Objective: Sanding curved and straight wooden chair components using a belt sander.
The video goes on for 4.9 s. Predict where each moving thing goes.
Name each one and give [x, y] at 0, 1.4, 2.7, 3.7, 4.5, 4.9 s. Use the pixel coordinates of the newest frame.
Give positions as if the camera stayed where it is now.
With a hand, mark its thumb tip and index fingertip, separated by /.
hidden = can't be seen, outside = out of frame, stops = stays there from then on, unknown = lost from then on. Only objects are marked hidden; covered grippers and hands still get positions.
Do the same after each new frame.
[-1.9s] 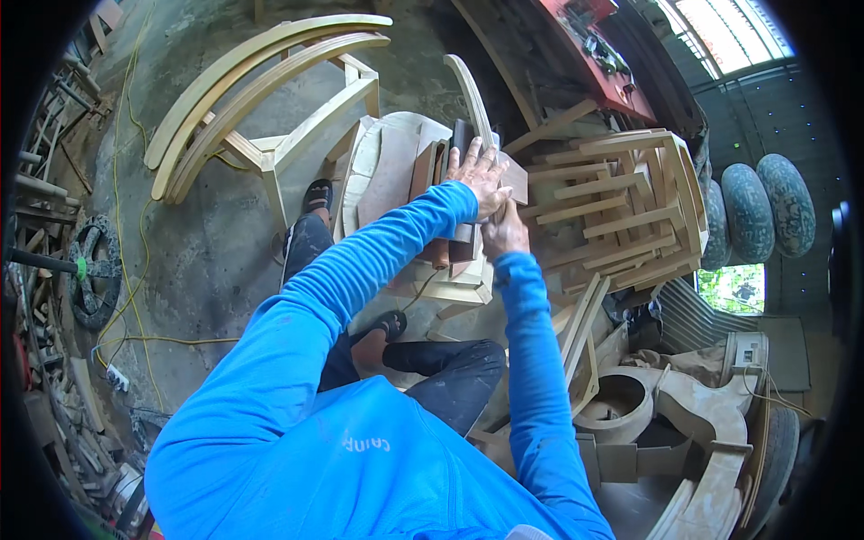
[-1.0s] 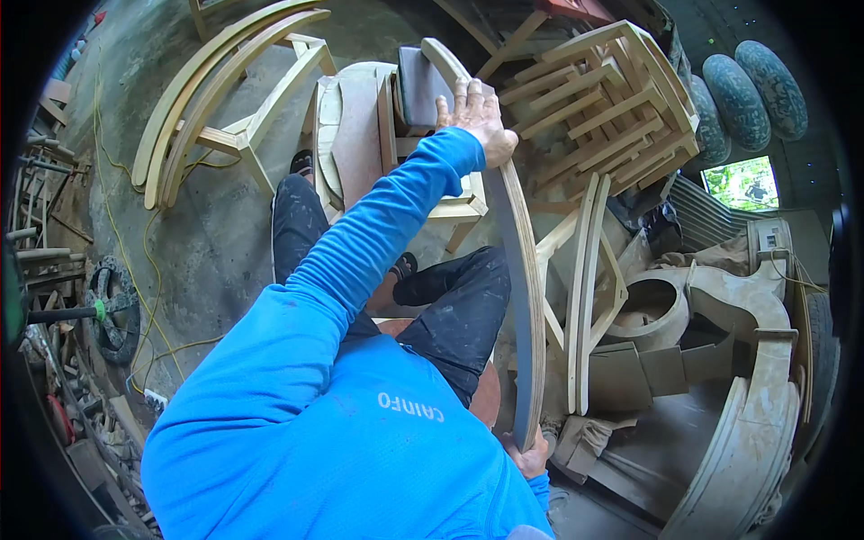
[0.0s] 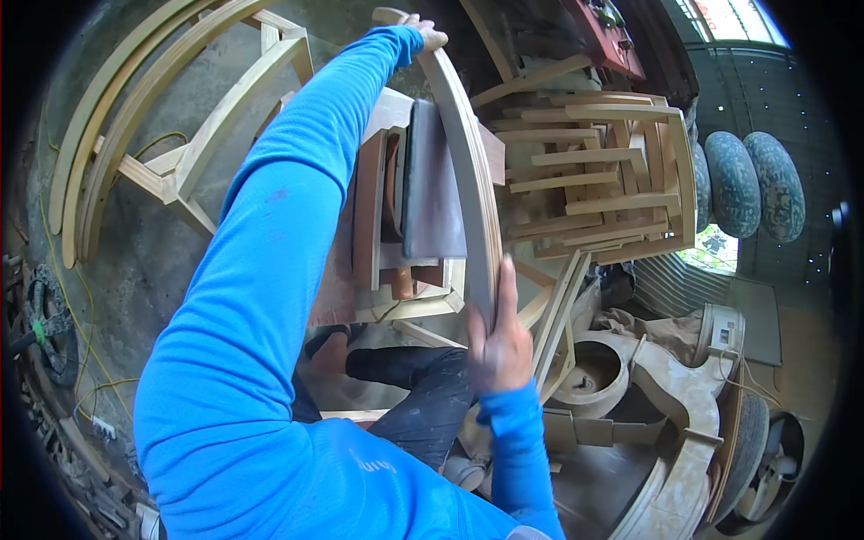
curved wooden chair rail: [468, 148] [508, 417] [457, 168] [515, 348] [486, 401] [496, 397]
left hand: [443, 45]/[436, 34] [533, 272]/[518, 203] [414, 42]/[416, 34] [525, 401]/[516, 338] [500, 384]/[492, 349] [500, 359]/[494, 309]
right hand: [473, 310]/[514, 260] [453, 525]/[493, 512] [464, 367]/[508, 322] [460, 520]/[503, 497] [453, 517]/[434, 475] [453, 501]/[471, 458]

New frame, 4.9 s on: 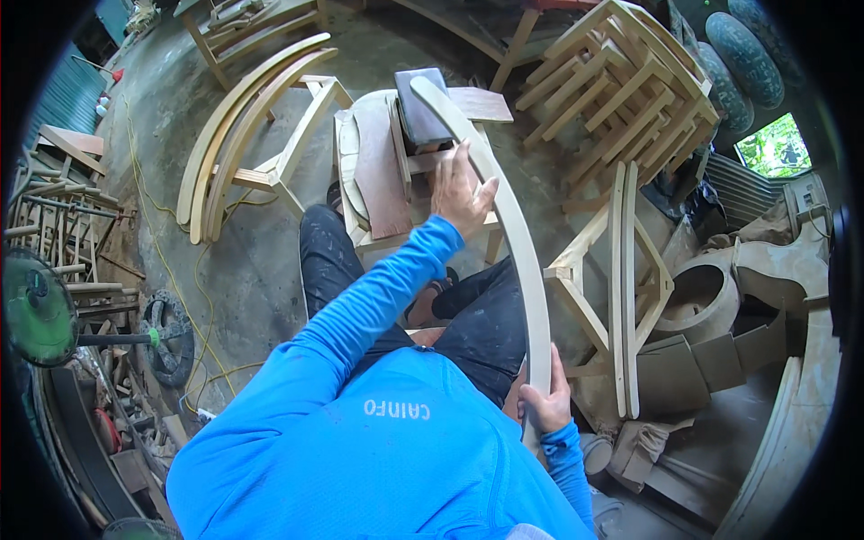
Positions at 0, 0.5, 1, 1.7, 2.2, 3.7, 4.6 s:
curved wooden chair rail: [516, 227] [534, 219] [558, 188] [602, 76] [553, 112] [634, 87] [606, 130]
left hand: [497, 184]/[466, 142] [482, 172]/[511, 129] [489, 128]/[505, 116] [508, 106]/[501, 87] [480, 90]/[474, 73] [493, 120]/[502, 97] [495, 96]/[497, 119]
right hand: [523, 392]/[545, 348] [570, 383]/[601, 349] [578, 216]/[584, 189] [599, 62]/[622, 51] [559, 127]/[581, 105] [749, 136]/[756, 85] [785, 113]/[773, 107]

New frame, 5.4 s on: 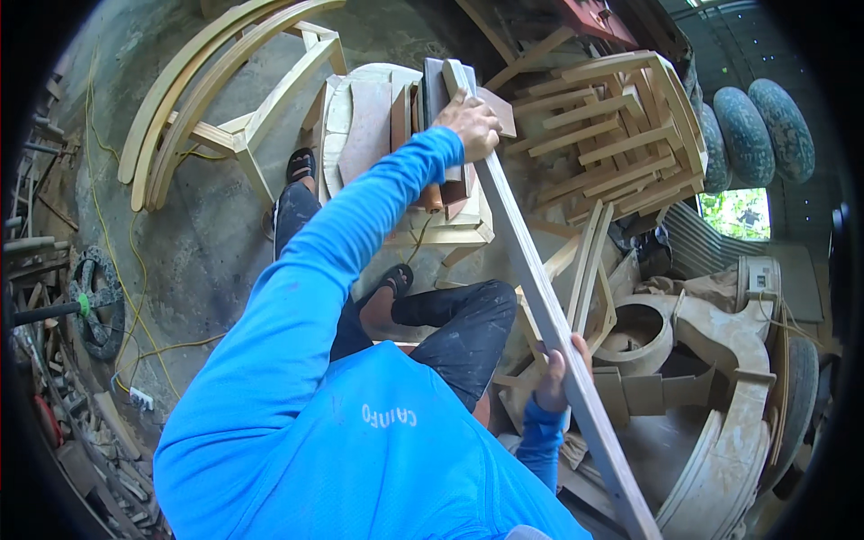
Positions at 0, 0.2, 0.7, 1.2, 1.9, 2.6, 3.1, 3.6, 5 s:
curved wooden chair rail: [532, 277] [574, 317] [647, 216] [536, 250] [498, 272] [513, 356] [489, 259] [470, 182] [506, 271]
left hand: [491, 135]/[495, 127] [511, 182]/[515, 171] [528, 144]/[525, 149] [487, 118]/[488, 104] [473, 113]/[467, 78] [472, 144]/[467, 105] [469, 85]/[471, 54] [461, 31]/[461, 4] [498, 207]/[485, 153]
right hand: [554, 356]/[575, 334] [616, 413]/[643, 387] [806, 280]/[800, 253] [569, 347]/[594, 330] [520, 388]/[533, 357] outside/[583, 526] [532, 474]/[553, 456] [505, 393]/[524, 377] [553, 491]/[568, 463]

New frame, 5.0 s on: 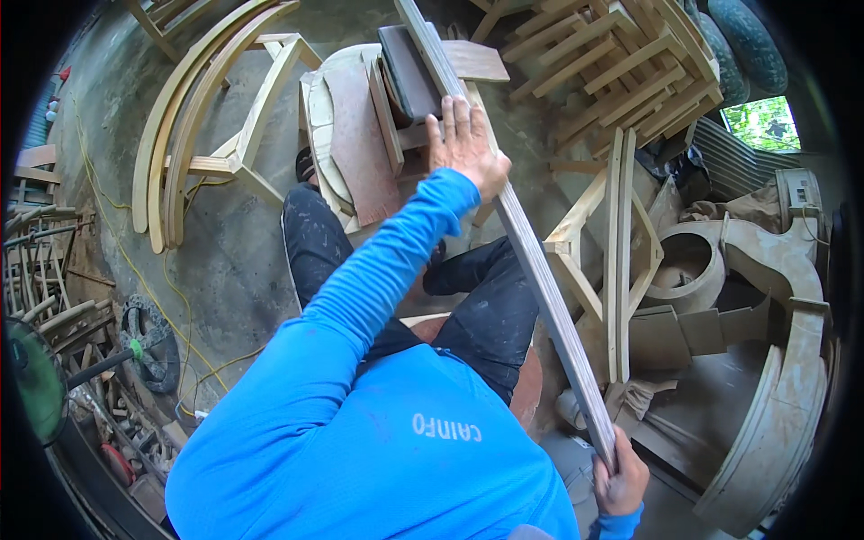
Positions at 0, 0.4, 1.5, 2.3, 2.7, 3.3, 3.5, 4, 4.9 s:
curved wooden chair rail: [516, 223] [465, 131] [442, 106] [443, 111] [416, 53] [410, 6] outside [410, 20] [503, 233]
left hand: [499, 155]/[470, 103] [438, 38]/[419, 3] [434, 54]/[411, 14] [437, 57]/[410, 18] outside outside outside outside [451, 81]/[421, 35]
right hand: [601, 460]/[616, 428] [539, 314]/[556, 279] [500, 263]/[513, 215] [503, 265]/[513, 236] [452, 149]/[465, 122] [418, 53]/[437, 36] [412, 39]/[430, 22] [438, 92]/[454, 69] [588, 453]/[610, 427]

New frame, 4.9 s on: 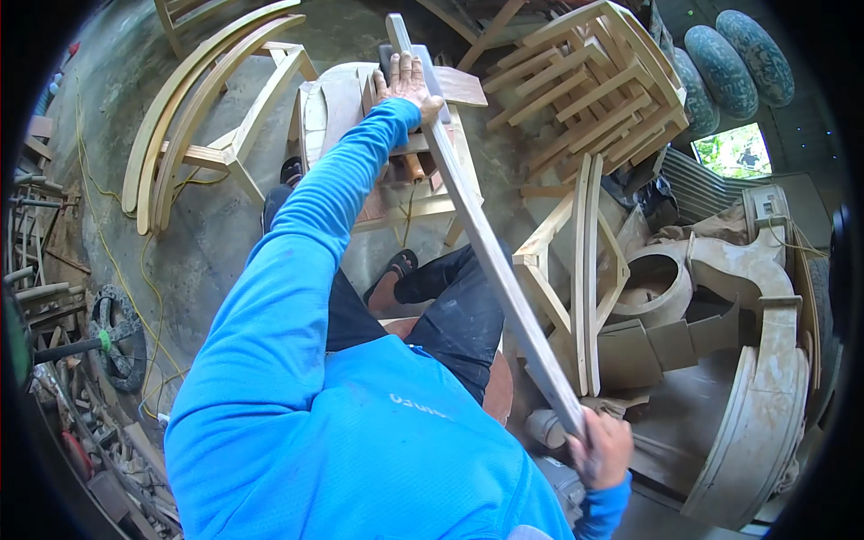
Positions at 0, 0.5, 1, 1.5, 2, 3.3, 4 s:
curved wooden chair rail: [475, 223] [544, 280] [488, 199] [417, 101] [420, 65] [453, 169] [432, 138]
left hand: [435, 97]/[413, 56] [464, 129]/[432, 91] [430, 67]/[409, 33] [388, 11]/outside [414, 5]/outside [460, 151]/[439, 106] [432, 111]/[424, 85]
right hand: [568, 440]/[587, 411] [691, 503]/[701, 484] [614, 427]/[629, 406] [516, 288]/[531, 262] [454, 169]/[469, 142] [538, 333]/[545, 301] [502, 288]/[512, 244]

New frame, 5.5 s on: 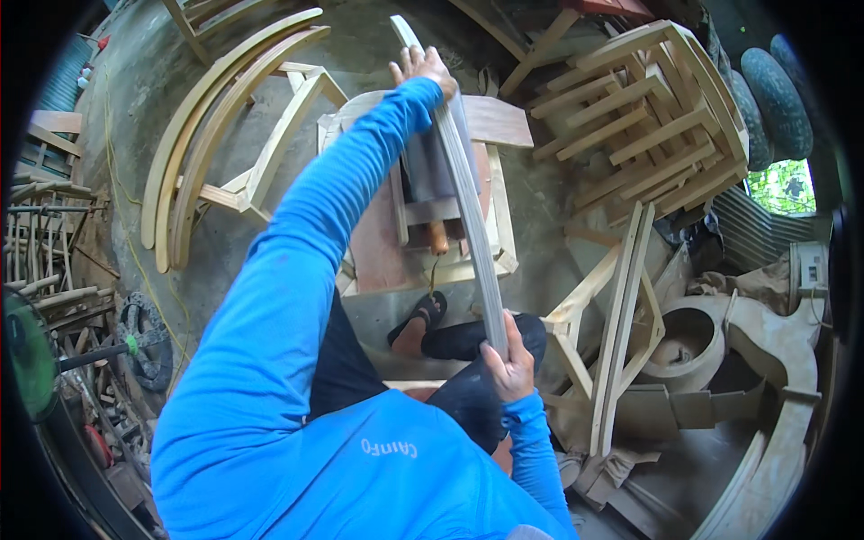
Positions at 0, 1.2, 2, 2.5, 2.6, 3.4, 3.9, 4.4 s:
curved wooden chair rail: [464, 182] [510, 318] [430, 73] [538, 291] [558, 326] [638, 294] [563, 323] [545, 326]
left hand: [445, 78]/[426, 48] [517, 256]/[493, 178] [396, 110]/[374, 74] [491, 243]/[476, 228] [510, 262]/[501, 255] [630, 318]/[657, 306] [568, 355]/[582, 349] [535, 202]/[527, 173]
right hand: [485, 348]/[507, 312] [502, 485]/[525, 460] [449, 153]/[472, 120] [535, 470]/[557, 428] [546, 511]/[566, 475] outside [533, 486]/[546, 469] [529, 484]/[550, 468]

